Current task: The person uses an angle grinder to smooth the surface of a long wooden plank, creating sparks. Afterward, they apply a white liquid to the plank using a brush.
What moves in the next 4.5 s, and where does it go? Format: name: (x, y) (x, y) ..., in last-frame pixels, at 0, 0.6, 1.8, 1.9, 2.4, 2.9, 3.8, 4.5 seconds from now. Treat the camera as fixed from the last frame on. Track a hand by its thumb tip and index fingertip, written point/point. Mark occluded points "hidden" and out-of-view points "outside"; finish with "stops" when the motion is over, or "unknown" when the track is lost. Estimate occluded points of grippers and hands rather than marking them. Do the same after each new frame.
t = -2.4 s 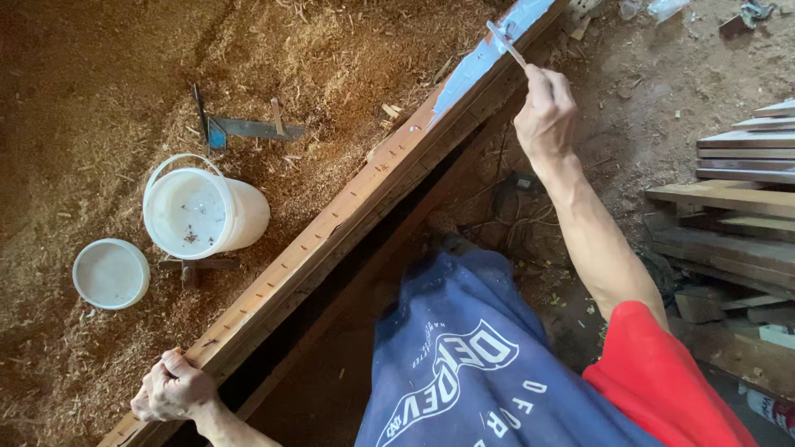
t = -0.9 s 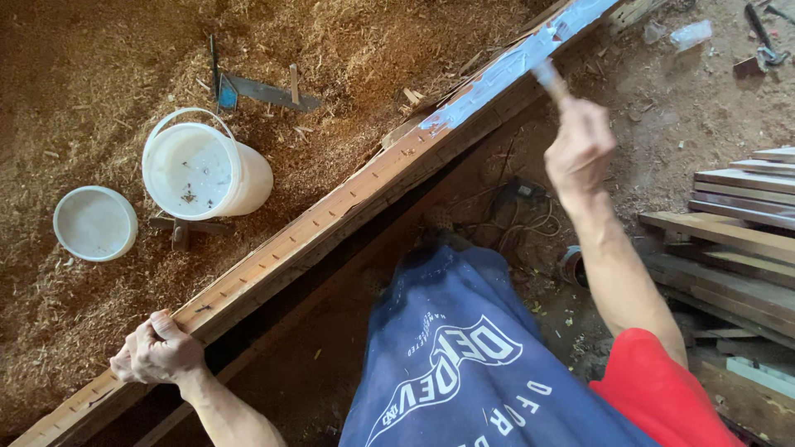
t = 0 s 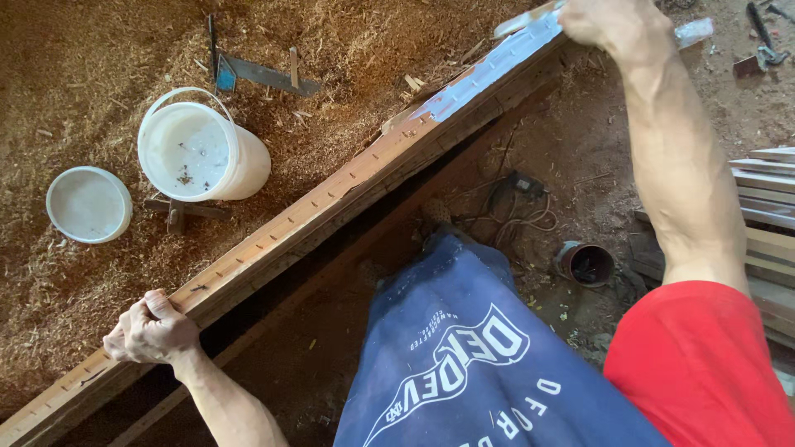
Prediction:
flat wooden glue spreader stick: (532, 16) (486, 90) (502, 118) (551, 77) (633, 13) (374, 56) (195, 119) (452, 150)
left hand: (150, 294)/(157, 297) (148, 294)/(152, 295) (144, 301)/(149, 297) (146, 301)/(150, 297) (141, 308)/(149, 301) (154, 291)/(166, 294) (153, 289)/(161, 290) (145, 295)/(151, 296)
right hand: outside/(567, 13) (518, 104)/(508, 98) (525, 135)/(504, 131) (572, 93)/(550, 76) (633, 48)/(620, 41) (423, 59)/(415, 59) (201, 95)/(207, 102) (483, 167)/(475, 161)

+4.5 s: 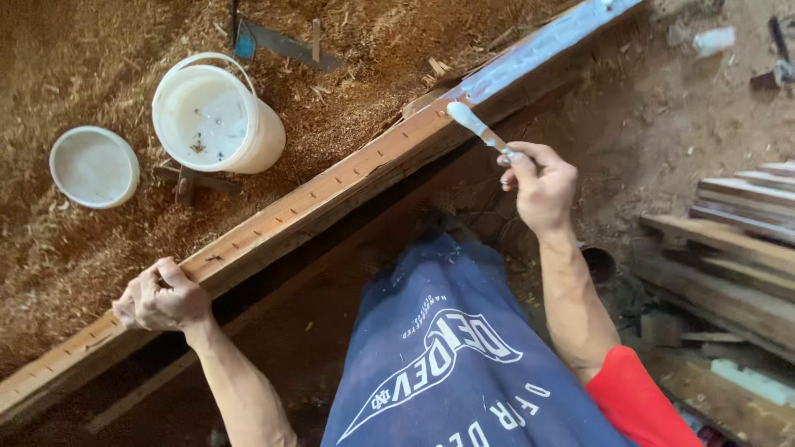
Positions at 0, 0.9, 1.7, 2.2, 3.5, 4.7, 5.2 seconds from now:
flat wooden glue spreader stick: (484, 133) (483, 126) (423, 150) (487, 115) (366, 182) (452, 147) (382, 174)
left hand: (155, 263)/(161, 264) (157, 261)/(160, 263) (166, 261)/(164, 261) (164, 260)/(167, 262) (165, 260)/(170, 260) (174, 255)/(175, 260) (170, 255)/(173, 259)
right hand: (515, 152)/(507, 145) (488, 162)/(484, 150) (449, 181)/(445, 170) (500, 145)/(496, 138) (400, 206)/(389, 194) (462, 187)/(457, 190) (420, 197)/(393, 175)

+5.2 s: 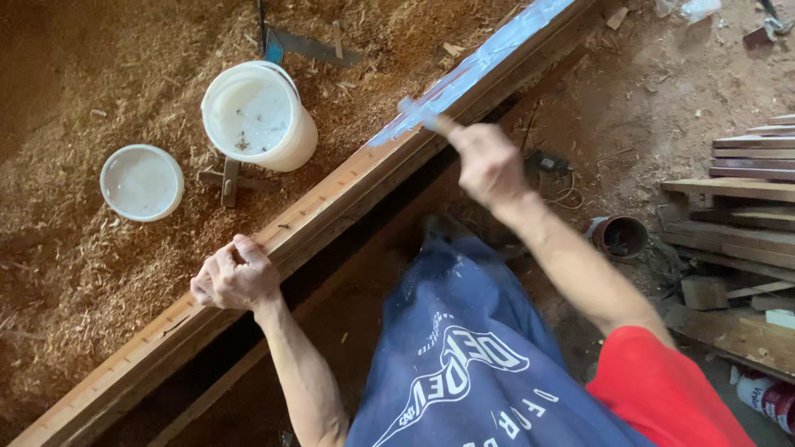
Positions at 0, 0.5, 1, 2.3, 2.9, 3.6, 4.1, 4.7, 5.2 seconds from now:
flat wooden glue spreader stick: (435, 122) (482, 99) outside (313, 182) (284, 105) (350, 202) (374, 185) (377, 172) (442, 135)
left hand: (236, 234)/(234, 244) (228, 244)/(228, 252) (228, 243)/(232, 245) (217, 255)/(218, 265) (215, 256)/(217, 272) (215, 255)/(215, 264) (218, 257)/(219, 265) (215, 256)/(217, 266) (213, 256)/(212, 264)
right hand: (472, 140)/(446, 119) (500, 130)/(500, 140) outside (354, 206)/(347, 202) (289, 106)/(289, 91) (381, 217)/(374, 208) (402, 206)/(398, 196) (406, 187)/(400, 178) (454, 163)/(453, 153)

